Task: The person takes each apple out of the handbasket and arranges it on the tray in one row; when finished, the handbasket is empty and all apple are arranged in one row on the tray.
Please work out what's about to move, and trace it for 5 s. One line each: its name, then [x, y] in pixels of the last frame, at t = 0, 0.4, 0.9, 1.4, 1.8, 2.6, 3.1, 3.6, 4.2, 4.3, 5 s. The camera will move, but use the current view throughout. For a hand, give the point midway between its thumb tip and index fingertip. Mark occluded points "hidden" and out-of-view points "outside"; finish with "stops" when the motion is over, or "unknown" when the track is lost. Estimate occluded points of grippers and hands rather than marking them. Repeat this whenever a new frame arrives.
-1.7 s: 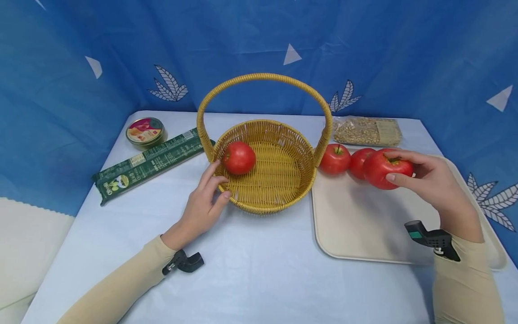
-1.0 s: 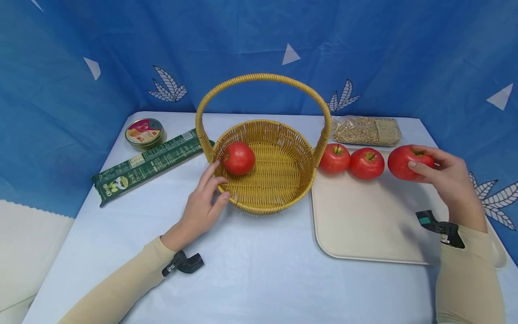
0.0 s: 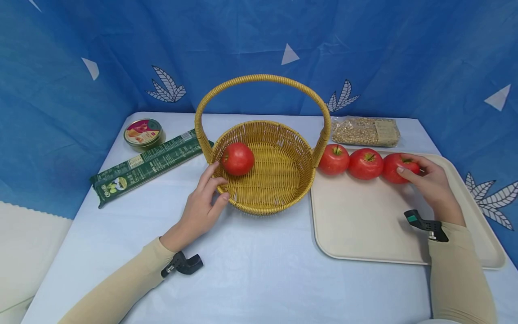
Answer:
right hand: [402, 158] [402, 159] [402, 159] [402, 159] [402, 158] [402, 158] [414, 156] [409, 144] [302, 167] [287, 165] [227, 154]

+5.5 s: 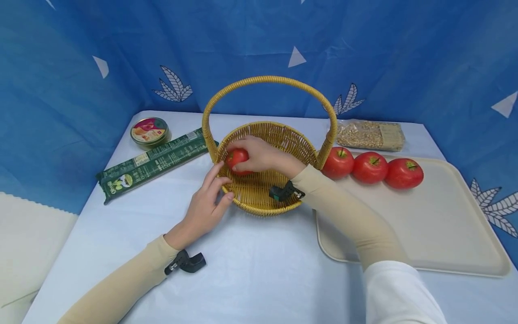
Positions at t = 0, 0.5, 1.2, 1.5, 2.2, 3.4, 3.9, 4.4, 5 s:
red apple: [240, 160] [242, 161] [243, 160] [242, 160] [242, 158] [254, 158] [273, 167] [303, 174] [339, 181]
right hand: [229, 159] [232, 158] [234, 159] [234, 159] [232, 162] [243, 160] [263, 170] [294, 181] [332, 188]

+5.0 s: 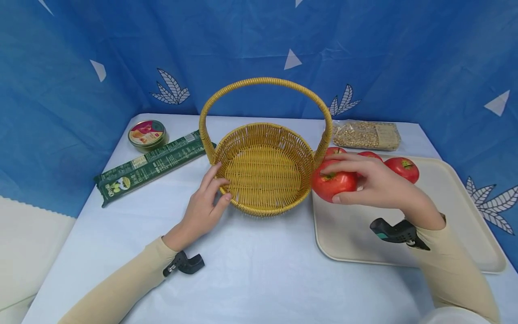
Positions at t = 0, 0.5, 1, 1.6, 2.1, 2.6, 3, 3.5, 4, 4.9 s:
red apple: [335, 181] [385, 170] [424, 163] [441, 159] [438, 166] [434, 171] [432, 171] [432, 174] stops
right hand: [329, 188] [384, 170] [428, 153] [447, 146] [445, 154] [440, 158] [437, 158] [445, 161] stops

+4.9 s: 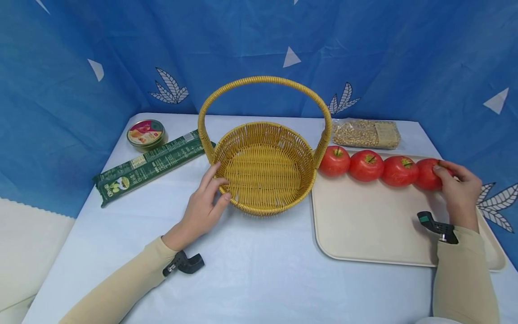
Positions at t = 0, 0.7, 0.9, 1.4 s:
left hand: [227, 189] [227, 189] [227, 189] [215, 181]
right hand: [443, 163] [447, 160] [448, 160] [455, 157]

